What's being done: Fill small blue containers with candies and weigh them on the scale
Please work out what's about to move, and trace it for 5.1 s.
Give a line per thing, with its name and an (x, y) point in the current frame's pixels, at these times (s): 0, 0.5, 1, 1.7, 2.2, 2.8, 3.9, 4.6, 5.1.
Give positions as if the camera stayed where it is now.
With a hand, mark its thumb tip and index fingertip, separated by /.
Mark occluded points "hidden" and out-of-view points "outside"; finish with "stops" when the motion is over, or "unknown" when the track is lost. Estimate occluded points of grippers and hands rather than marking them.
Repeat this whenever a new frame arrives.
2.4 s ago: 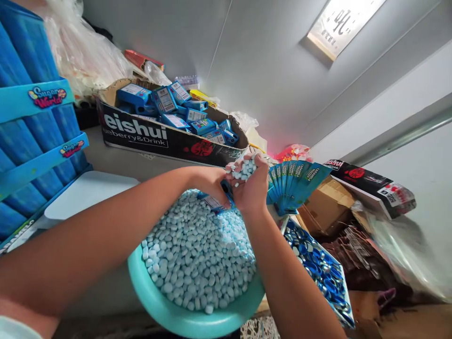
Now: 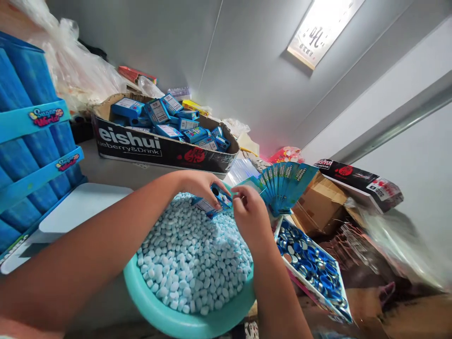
small blue candy container: (217, 202) (212, 196) (218, 198) (215, 197) (215, 199) (215, 198) (148, 140) (87, 209) (87, 209)
left hand: (219, 212)/(228, 197) (213, 209)/(220, 204) (213, 209)/(216, 204) (212, 209)/(219, 200) (214, 209)/(218, 203) (215, 208)/(221, 195) (156, 148)/(141, 121) outside outside
right hand: (233, 196)/(229, 190) (223, 201)/(216, 203) (202, 243)/(208, 243) (231, 163)/(227, 169) (235, 165)/(230, 175) (238, 153)/(226, 170) (223, 170)/(217, 177) (183, 246)/(176, 224) (193, 216)/(190, 217)

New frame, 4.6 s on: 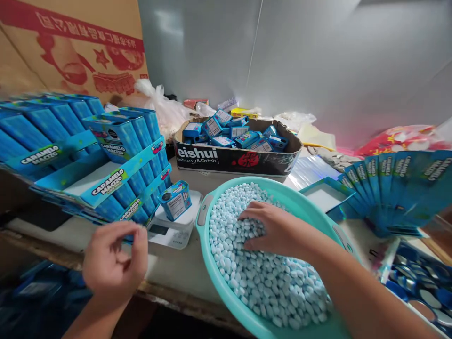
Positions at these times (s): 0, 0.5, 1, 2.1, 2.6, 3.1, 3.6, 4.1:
left hand: (140, 229)/(133, 222) (131, 273)/(138, 270) (133, 273)/(135, 269) (123, 277)/(128, 280) (124, 275)/(128, 281) (122, 276)/(126, 279) (125, 271)/(133, 269) (143, 267)/(150, 267)
right hand: (247, 243)/(238, 222) (254, 217)/(251, 218) (262, 216)/(257, 214) (164, 195)/(157, 196) (168, 195)/(156, 196) (168, 194)/(143, 196) (172, 184)/(146, 193) (215, 197)/(213, 201)

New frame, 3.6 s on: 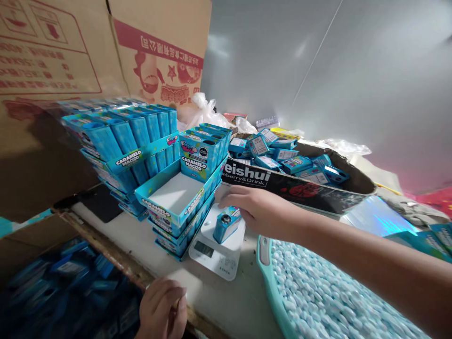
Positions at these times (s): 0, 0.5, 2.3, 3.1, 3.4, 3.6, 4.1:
small blue candy container: (227, 224) (227, 224) (238, 226) (232, 222) stops
left hand: (177, 290)/(186, 291) (188, 287)/(194, 289) (236, 218)/(238, 208) outside/(334, 317) outside/(342, 327) outside/(351, 337) outside
right hand: (244, 208)/(218, 213) (293, 235)/(284, 237) (289, 221)/(276, 216) (315, 218)/(313, 189) (315, 232)/(304, 204) (313, 235)/(298, 212) (308, 229)/(296, 217)

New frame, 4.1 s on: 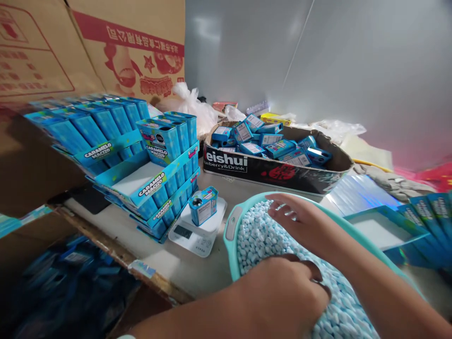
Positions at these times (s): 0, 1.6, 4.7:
small blue candy container: (203, 206) (244, 196) (203, 204)
left hand: (328, 313)/(322, 303) (245, 204)/(250, 184) (281, 251)/(277, 253)
right hand: (269, 208)/(263, 199) (274, 191)/(266, 194) (271, 227)/(265, 221)

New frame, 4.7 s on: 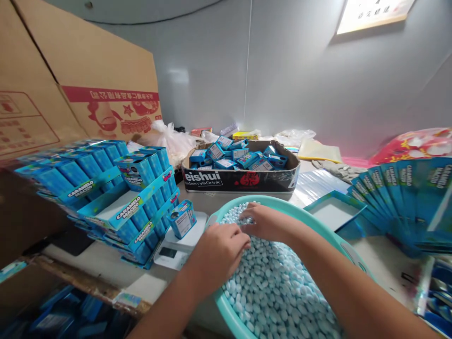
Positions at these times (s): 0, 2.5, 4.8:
left hand: (245, 243)/(244, 247) (288, 304)/(271, 281) (225, 253)/(230, 245)
right hand: (242, 228)/(239, 224) (250, 237)/(247, 231) (260, 243)/(257, 245)

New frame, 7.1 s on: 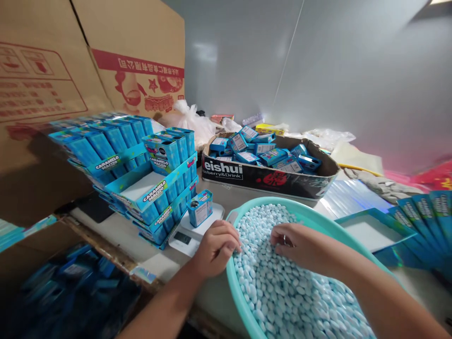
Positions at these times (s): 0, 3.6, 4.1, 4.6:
small blue candy container: (200, 208) (151, 154) hidden hidden
left hand: (235, 240)/(243, 256) (164, 158)/(156, 152) unknown

